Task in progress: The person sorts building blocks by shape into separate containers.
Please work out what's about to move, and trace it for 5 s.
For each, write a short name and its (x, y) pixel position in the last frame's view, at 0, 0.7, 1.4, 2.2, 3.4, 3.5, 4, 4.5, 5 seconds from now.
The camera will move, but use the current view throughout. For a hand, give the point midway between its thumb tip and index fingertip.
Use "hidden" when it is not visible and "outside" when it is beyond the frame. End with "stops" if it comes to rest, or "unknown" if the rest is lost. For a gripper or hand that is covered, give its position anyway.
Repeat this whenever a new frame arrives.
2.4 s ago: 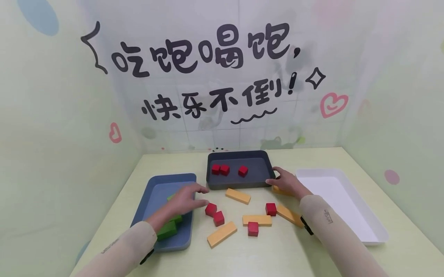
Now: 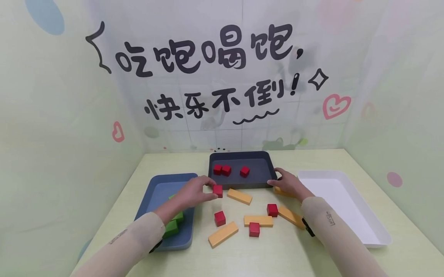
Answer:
red cube: (218, 191) (229, 182) (229, 168) (232, 159) (237, 175) stops
left hand: (211, 192) (222, 184) (222, 170) (224, 159) (214, 161) (213, 162) (208, 174) (207, 186) (210, 195)

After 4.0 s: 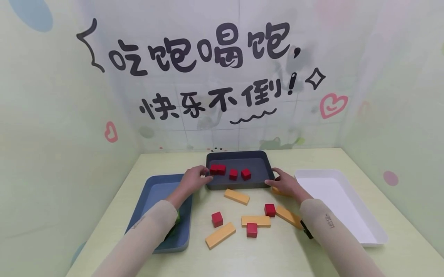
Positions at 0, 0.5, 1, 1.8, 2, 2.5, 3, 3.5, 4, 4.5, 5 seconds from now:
red cube: (217, 219) (217, 219) (217, 219) (217, 219) (218, 219) (217, 213) (218, 207) (218, 182) (223, 162) (226, 158) (226, 159)
left hand: (204, 175) (203, 187) (206, 196) (212, 217) (211, 219) (210, 216) (211, 208) (212, 182) (215, 162) (219, 160) (219, 159)

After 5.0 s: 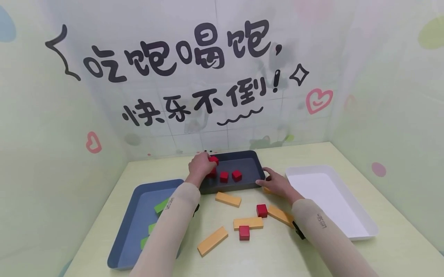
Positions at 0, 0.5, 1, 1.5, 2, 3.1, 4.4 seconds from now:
red cube: (214, 162) (221, 169) stops
red cube: (262, 211) (262, 211) (262, 211) (262, 211) (262, 211) (260, 211) (245, 170)
left hand: (207, 162) (202, 158) (200, 164) (199, 182) (197, 183) (193, 181) (192, 181)
right hand: (253, 175) (253, 175) (253, 176) (253, 176) (256, 171) (256, 211) (242, 162)

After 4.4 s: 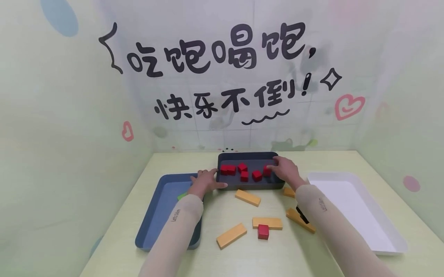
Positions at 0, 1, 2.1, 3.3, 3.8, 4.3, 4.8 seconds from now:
red cube: (263, 232) (263, 232) (263, 232) (265, 175) (266, 162) (260, 159) (249, 160)
right hand: (265, 162) (257, 191) (258, 232) (260, 176) (261, 163) (254, 156) (260, 157)

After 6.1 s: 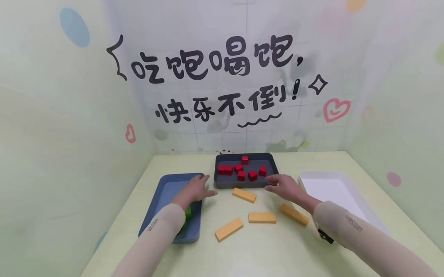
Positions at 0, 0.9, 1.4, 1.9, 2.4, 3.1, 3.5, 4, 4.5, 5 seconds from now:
long orange block: (262, 218) (262, 218) (263, 216) (266, 206) (296, 180) (322, 181) (314, 184) stops
left hand: (207, 184) (165, 211) (153, 219) (150, 220) stops
right hand: (259, 184) (264, 210) (263, 217) (266, 205) (295, 182) (320, 183) (314, 175) (301, 174) (255, 188) (231, 216)

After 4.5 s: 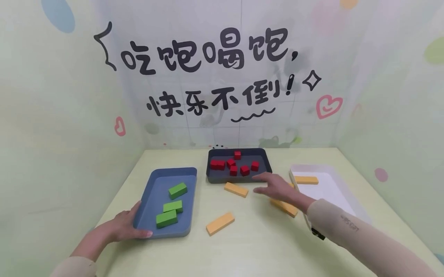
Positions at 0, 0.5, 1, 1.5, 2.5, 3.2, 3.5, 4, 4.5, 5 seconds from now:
long orange block: (221, 223) (221, 223) (221, 224) (224, 223) (277, 173) (310, 182) (309, 186) stops
right hand: (248, 184) (223, 211) (224, 221) (227, 219) (279, 174) (312, 184) (309, 179) (282, 173) (243, 188) (237, 197)

